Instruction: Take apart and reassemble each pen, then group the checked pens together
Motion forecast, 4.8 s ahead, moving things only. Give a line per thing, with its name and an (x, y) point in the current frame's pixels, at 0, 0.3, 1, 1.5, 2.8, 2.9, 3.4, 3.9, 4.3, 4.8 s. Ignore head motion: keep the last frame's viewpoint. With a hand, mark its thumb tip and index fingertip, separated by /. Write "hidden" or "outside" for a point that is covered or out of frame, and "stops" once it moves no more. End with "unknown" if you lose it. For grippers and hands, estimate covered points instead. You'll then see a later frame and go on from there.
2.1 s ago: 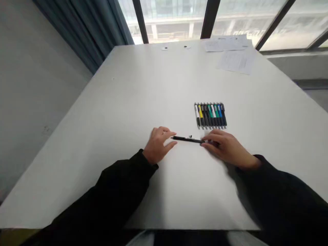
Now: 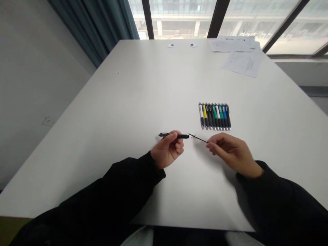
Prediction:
black click pen: (174, 135) (174, 136) (174, 136) (179, 142) (175, 137) stops
thin pen refill: (199, 139) (205, 141) (212, 138) (204, 142) (195, 137) (195, 137) (198, 141) (199, 142) hidden hidden
silver pen tip cone: (194, 135) (194, 135) (194, 135) (194, 135) (194, 135) (194, 135) (194, 135) (194, 135) (196, 138) (201, 140)
small pen spring: hidden (195, 139) (195, 139) (195, 139) (205, 139) (205, 139) (204, 142) (200, 142) hidden hidden
left hand: (178, 134)/(178, 135) (178, 135)/(179, 135) (181, 136)/(180, 137) (189, 144)/(187, 142) (184, 136)/(181, 137) (184, 137)/(182, 137) (186, 140)/(184, 140) (188, 140)/(186, 141) (185, 137)/(182, 138) (185, 139)/(183, 140)
right hand: (210, 145)/(208, 144) (222, 144)/(221, 140) (228, 135)/(226, 133) (210, 144)/(209, 141) (206, 140)/(208, 144) (209, 139)/(210, 143) (207, 143)/(210, 148) (203, 147)/(200, 143) (196, 142)/(192, 141) (202, 143)/(201, 140)

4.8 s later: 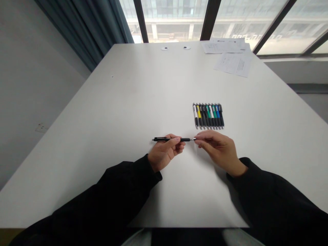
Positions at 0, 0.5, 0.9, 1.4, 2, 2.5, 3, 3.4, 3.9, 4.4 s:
black click pen: (172, 139) (174, 141) (175, 142) (176, 146) (176, 144) (188, 153) (196, 165) (196, 164) (191, 152) (189, 125)
silver pen tip cone: (195, 139) (194, 141) (195, 144) hidden hidden (191, 177) (191, 190) (191, 187) (184, 172) hidden
left hand: (181, 139)/(179, 140) (184, 143)/(184, 140) (186, 145)/(185, 142) (190, 151)/(189, 145) (187, 150)/(187, 145) (191, 155)/(195, 152) (200, 169)/(200, 168) (199, 168)/(200, 167) (193, 154)/(193, 147) (192, 127)/(187, 123)
right hand: (197, 143)/(197, 140) (196, 143)/(195, 144) (197, 143)/(199, 149) (195, 145)/(200, 156) (195, 143)/(203, 158) (202, 133)/(195, 143) (195, 139)/(193, 140) (196, 137)/(194, 140) (196, 139)/(193, 135) (188, 147)/(192, 147)

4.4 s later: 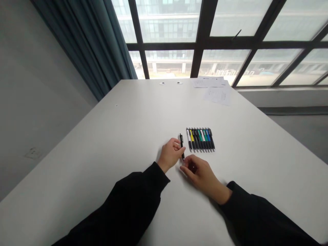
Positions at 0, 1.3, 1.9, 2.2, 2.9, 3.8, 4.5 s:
black click pen: (182, 146) (185, 138) (183, 138) (180, 139) (148, 137) (145, 137) (145, 137)
black click pen: (212, 139) (210, 139) (208, 140) (205, 139) (173, 135) (170, 135) (170, 135)
row of colored pens: (199, 139) (198, 139) (196, 139) (193, 139) (161, 137) (158, 136) (158, 136)
left hand: (185, 148)/(181, 144) (207, 155)/(209, 139) (202, 153)/(205, 140) (200, 153)/(202, 140) (165, 148)/(170, 136) (151, 224)/(168, 181) (151, 224)/(168, 181)
right hand: (182, 167)/(186, 168) (210, 139)/(209, 141) (206, 139)/(205, 142) (203, 139)/(202, 142) (170, 135)/(169, 139) (196, 207)/(184, 176) unknown

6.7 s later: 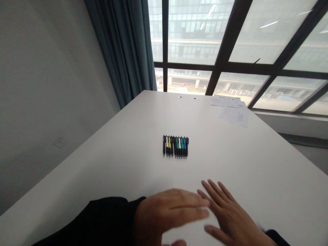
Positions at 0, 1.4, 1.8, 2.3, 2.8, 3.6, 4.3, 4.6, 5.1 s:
black click pen: (187, 148) (187, 148) (187, 148) (188, 148) (196, 145) (176, 170) (182, 160) stops
silver pen tip cone: hidden hidden hidden hidden hidden (193, 171) (197, 164) stops
left hand: outside/(202, 215) (174, 222)/(184, 189) (188, 178)/(177, 179) (193, 173)/(178, 174) (193, 174)/(178, 173) (191, 167)/(184, 180) (195, 157)/(190, 173) stops
right hand: (210, 231)/(200, 194) (203, 214)/(193, 183) (188, 166)/(190, 151) (188, 159)/(188, 154) (206, 151)/(205, 150) (194, 168)/(192, 180) (197, 165)/(196, 169) (199, 163)/(198, 171) (198, 167)/(198, 164)

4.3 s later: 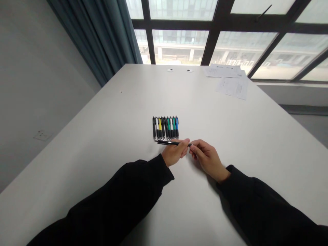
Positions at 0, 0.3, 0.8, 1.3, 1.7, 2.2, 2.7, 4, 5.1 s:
black click pen: (173, 143) (173, 144) (173, 144) (173, 144) (173, 144) (172, 145) (167, 141) stops
silver pen tip cone: (190, 145) (190, 145) (190, 145) (190, 146) (190, 146) (191, 144) (191, 143) (197, 141) (197, 141)
left hand: (188, 138)/(183, 155) (190, 140)/(185, 157) (189, 139)/(185, 156) (189, 139)/(187, 156) (189, 138)/(187, 155) (190, 141)/(188, 153) (187, 141)/(186, 147) stops
right hand: (191, 147)/(190, 149) (192, 144)/(192, 152) (191, 148)/(192, 145) (192, 147)/(191, 143) (191, 147)/(191, 141) (190, 148)/(190, 146) (192, 146)/(191, 144) (225, 130)/(230, 125) (225, 136)/(223, 136)

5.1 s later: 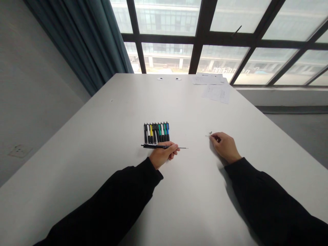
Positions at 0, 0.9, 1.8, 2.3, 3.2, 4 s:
black click pen: (159, 146) (160, 146) (159, 146) (160, 147) (156, 144) (175, 152)
small pen spring: (208, 136) (203, 136) (187, 150) stops
left hand: (178, 144)/(179, 151) (178, 145)/(179, 151) (179, 145)/(180, 151) (179, 146)/(181, 151) (169, 134)/(176, 142) (182, 153)/(186, 151)
right hand: (212, 137)/(211, 138) (207, 137)/(206, 137) (190, 152)/(188, 145) (195, 151)/(194, 149) (194, 151)/(193, 151) (194, 155)/(190, 151)

